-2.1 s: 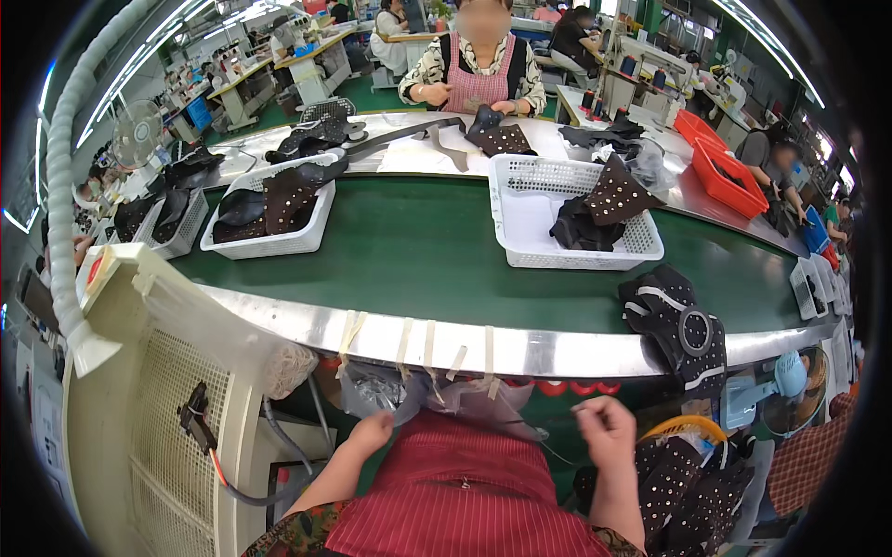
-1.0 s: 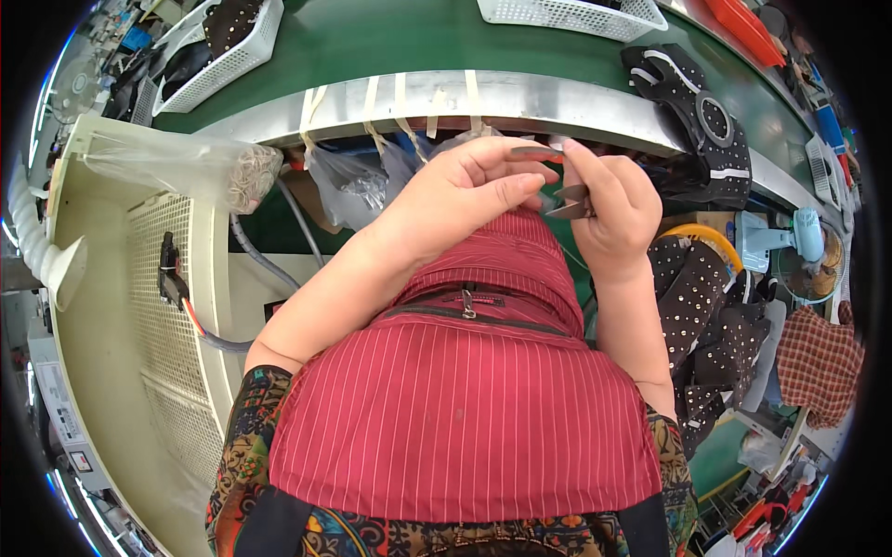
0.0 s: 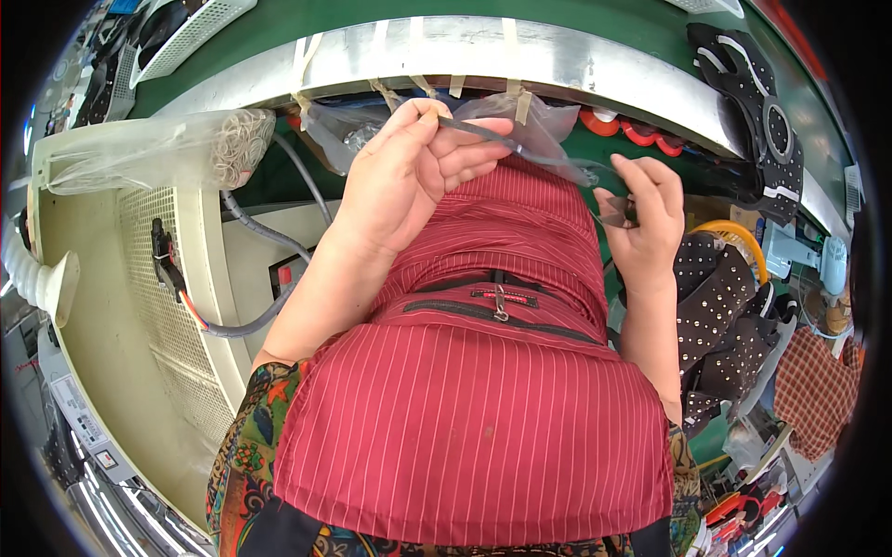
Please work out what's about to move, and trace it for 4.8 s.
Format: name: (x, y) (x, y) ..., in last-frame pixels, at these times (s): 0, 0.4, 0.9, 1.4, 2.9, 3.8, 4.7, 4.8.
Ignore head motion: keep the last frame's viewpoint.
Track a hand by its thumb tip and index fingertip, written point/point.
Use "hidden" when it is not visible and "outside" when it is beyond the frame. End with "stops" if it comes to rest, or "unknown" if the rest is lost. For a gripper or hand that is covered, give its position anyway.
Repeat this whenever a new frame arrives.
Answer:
thread snips: (619, 212) (581, 182) (580, 172) (628, 188) (742, 225) (678, 279) hidden hidden
thin dark tape strip: (488, 135) (505, 145) (507, 153) (499, 134) (532, 195) (531, 201) (537, 199) (538, 198)
studded black and brown shoe upper: (716, 295) (716, 295) (716, 295) (716, 295) (716, 295) (722, 306) (739, 367) (742, 366)
left hand: (426, 110)/(447, 114) (454, 117)/(484, 121) (459, 120)/(487, 128) (396, 96)/(415, 95) (497, 171)/(508, 172) (513, 185)/(517, 185) (525, 182)/(531, 186) (526, 181)/(532, 185)
right hand: (607, 189)/(619, 161) (536, 185)/(540, 182) (539, 182)/(531, 176) (593, 185)/(592, 183) (741, 240)/(760, 217) (670, 285)/(693, 285) (755, 410)/(756, 406) (758, 413)/(759, 408)

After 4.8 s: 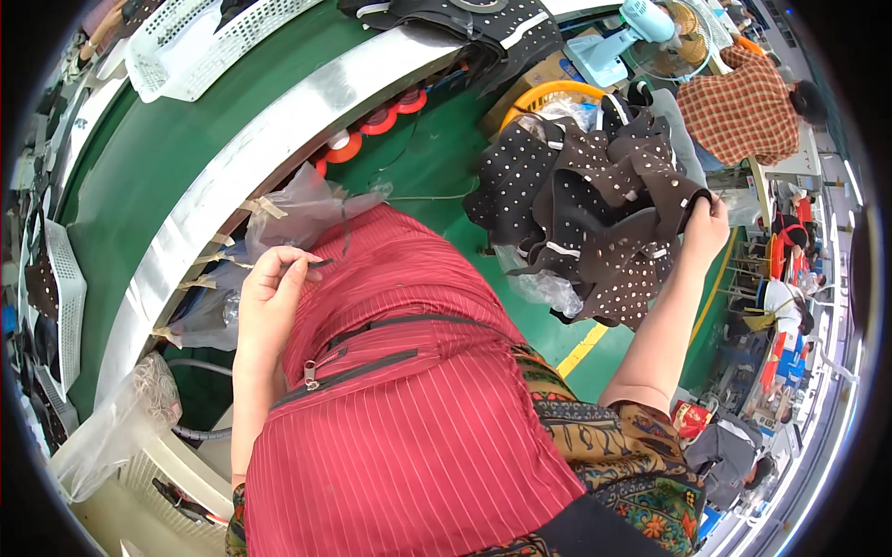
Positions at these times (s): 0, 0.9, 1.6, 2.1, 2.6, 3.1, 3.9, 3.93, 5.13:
thread snips: hidden hidden (270, 169) (307, 239) (303, 236) (308, 236) (350, 246) (350, 241) (292, 281)
thin dark tape strip: (323, 263) (348, 258) (328, 253) (297, 265) (276, 268) (273, 268) (266, 298) (264, 297) (281, 311)
studded black and brown shoe upper: (644, 184) (696, 169) (148, 188) (178, 246) stops
left hand: (304, 261)/(311, 259) (339, 256)/(345, 256) (331, 293)/(335, 289) (293, 275)/(300, 272) (259, 278)/(267, 273) (244, 292)/(250, 286) (238, 343)/(239, 340) (232, 342)/(237, 339) (277, 326)/(277, 325)
right hand: (703, 196)/(701, 191) (765, 149)/(766, 137) (239, 123)/(245, 120) (296, 260)/(289, 258) (292, 267)/(297, 267) (299, 267)/(285, 247) (318, 248)/(304, 241) (318, 247)/(307, 239) (287, 309)/(277, 301)

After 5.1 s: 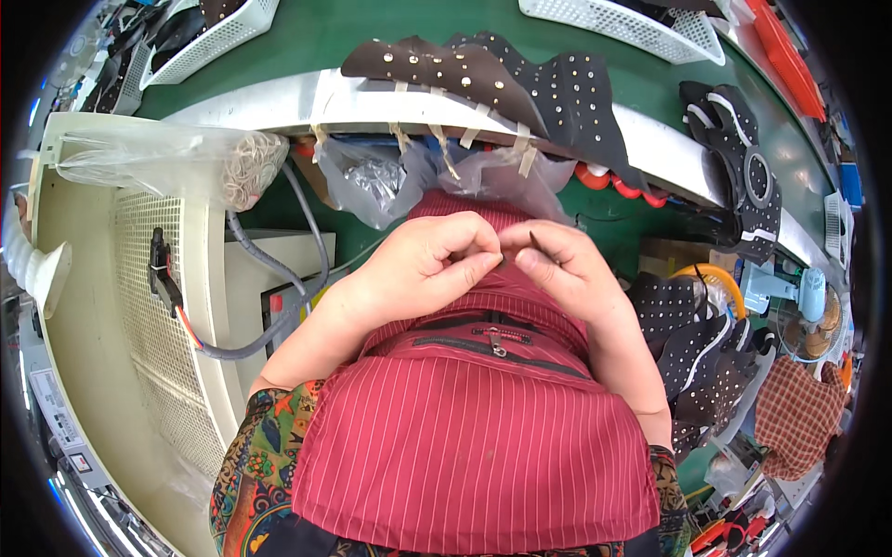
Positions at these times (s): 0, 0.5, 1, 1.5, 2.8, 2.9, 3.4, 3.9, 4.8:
thread snips: (539, 248) (727, 270) (795, 328) (527, 126) (521, 142) (545, 138) (569, 164) (760, 313) (563, 140)
thin dark tape strip: (505, 256) hidden hidden hidden hidden hidden hidden (715, 281) hidden
studded black and brown shoe upper: (509, 92) (525, 80) (520, 106) (468, 106) (429, 103) (439, 107) (431, 107) (463, 112) (495, 131)
left hand: (489, 263)/(489, 263) (533, 128)/(547, 108) (492, 156)/(513, 154) (459, 193)/(482, 183) (368, 133)/(376, 114) (450, 104)/(457, 74) (499, 141)/(503, 100) (526, 166)/(545, 132) (486, 146)/(488, 103)
right hand: (516, 262)/(501, 243) (705, 255)/(705, 249) (792, 305)/(791, 299) (536, 132)/(529, 114) (527, 151)/(531, 136) (535, 138)/(539, 129) (545, 168)/(541, 170) (756, 291)/(748, 295) (567, 150)/(567, 121)

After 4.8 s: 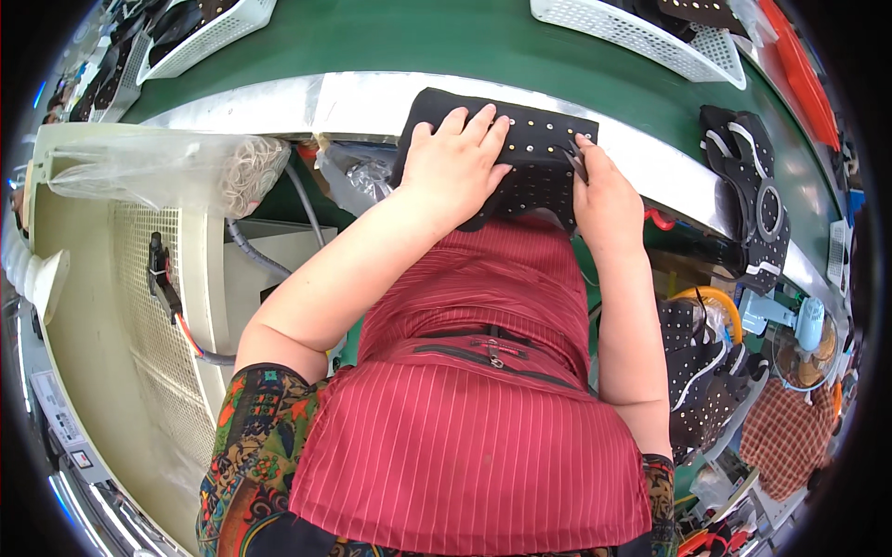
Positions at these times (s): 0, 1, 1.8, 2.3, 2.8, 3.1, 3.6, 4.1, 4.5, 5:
thread snips: (577, 163) (480, 86) (487, 78) (481, 83) (524, 98) (550, 112) (539, 110) (522, 107) (522, 104) (578, 134)
thin dark tape strip: hidden (444, 91) (454, 95) (456, 103) (472, 107) (485, 112) (485, 114) (478, 111) (469, 105) (517, 124)
studded black and brown shoe upper: (509, 153) (478, 151) (472, 145) (477, 150) (478, 148) (483, 149) (481, 148) (482, 157) (457, 138) (474, 146)
left hand: (497, 165)/(502, 119) (456, 151)/(454, 117) (455, 153)/(447, 114) (451, 152)/(445, 115) (450, 154)/(444, 115) (445, 160)/(437, 114) (446, 176)/(453, 107) (439, 159)/(485, 117) (504, 186)/(505, 132) (494, 184)/(501, 139)
right hand: (581, 174)/(583, 143) (457, 96)/(462, 109) (467, 97)/(470, 109) (468, 98)/(475, 112) (495, 109)/(508, 117) (520, 117)/(531, 128) (517, 118)/(528, 127) (513, 118)/(527, 123) (513, 117)/(526, 123) (553, 144)/(557, 151)

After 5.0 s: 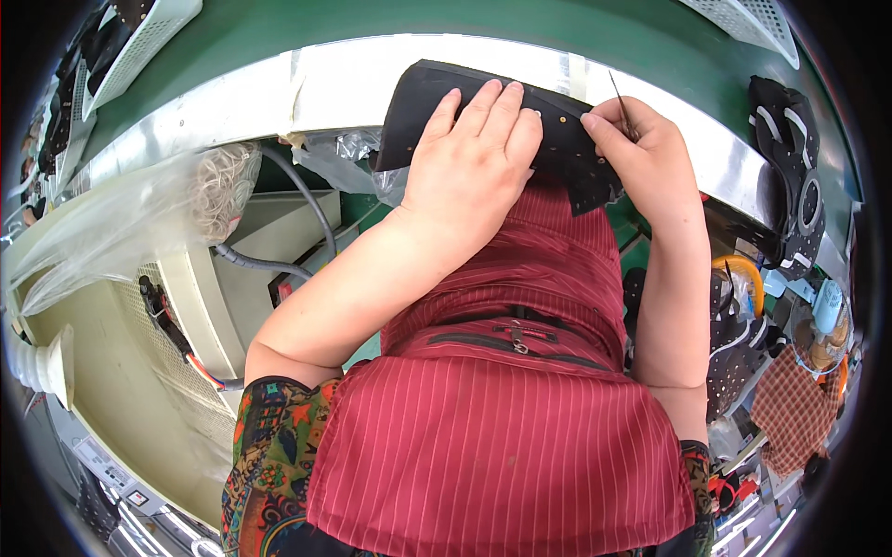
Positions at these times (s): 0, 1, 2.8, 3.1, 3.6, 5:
thread snips: (623, 109) (616, 100) (636, 156) (708, 150) (682, 135) (650, 118)
thin dark tape strip: (544, 92) (549, 95) (586, 112) (609, 119) (612, 121) (617, 123)
studded black and brown shoe upper: (488, 123) (496, 131) (503, 126) (509, 130) (511, 132) (502, 145)
left hand: (516, 167)/(525, 116) (515, 168)/(550, 110) (556, 179)/(591, 131) (558, 182)/(601, 133) (557, 179)/(611, 139) (592, 137)/(611, 115)
right hand: (592, 121)/(594, 126) (596, 113)/(603, 115) (623, 162)/(630, 167) (673, 143)/(675, 151) (655, 137)/(663, 144) (639, 131)/(649, 134)

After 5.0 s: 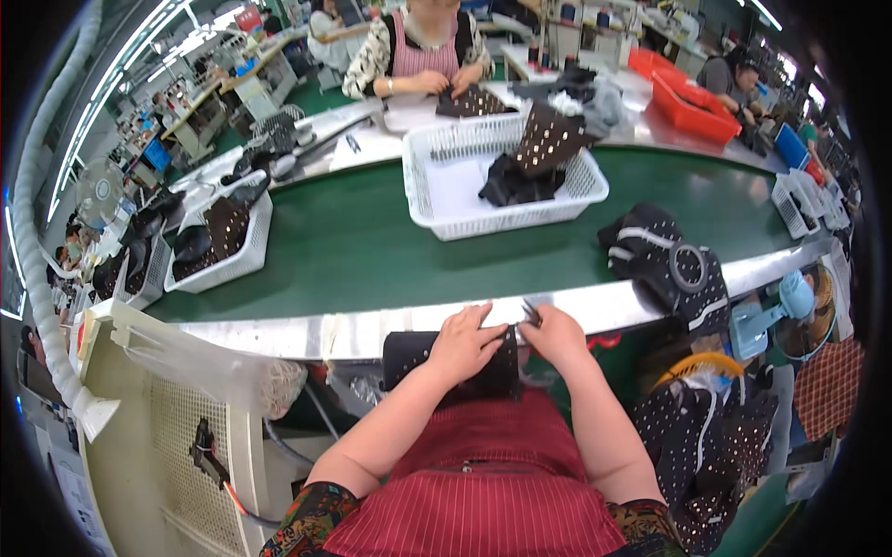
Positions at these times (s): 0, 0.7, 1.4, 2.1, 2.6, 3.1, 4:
thread snips: (531, 315) (553, 310) (566, 365) (576, 292) (560, 301) stops
thin dark tape strip: (510, 329) (523, 326) (497, 381) (481, 293) (479, 306) stops
studded black and brown shoe upper: (446, 365) (453, 359) (475, 404) (447, 352) stops
left hand: (497, 344)/(503, 326) (511, 330)/(501, 326) (444, 388)/(445, 380) (391, 293)/(392, 290) (394, 302)/(392, 299) stops
right hand: (524, 326)/(537, 325) (533, 326)/(538, 322) (556, 377)/(562, 366) (568, 294)/(571, 283) (562, 306)/(564, 293) stops

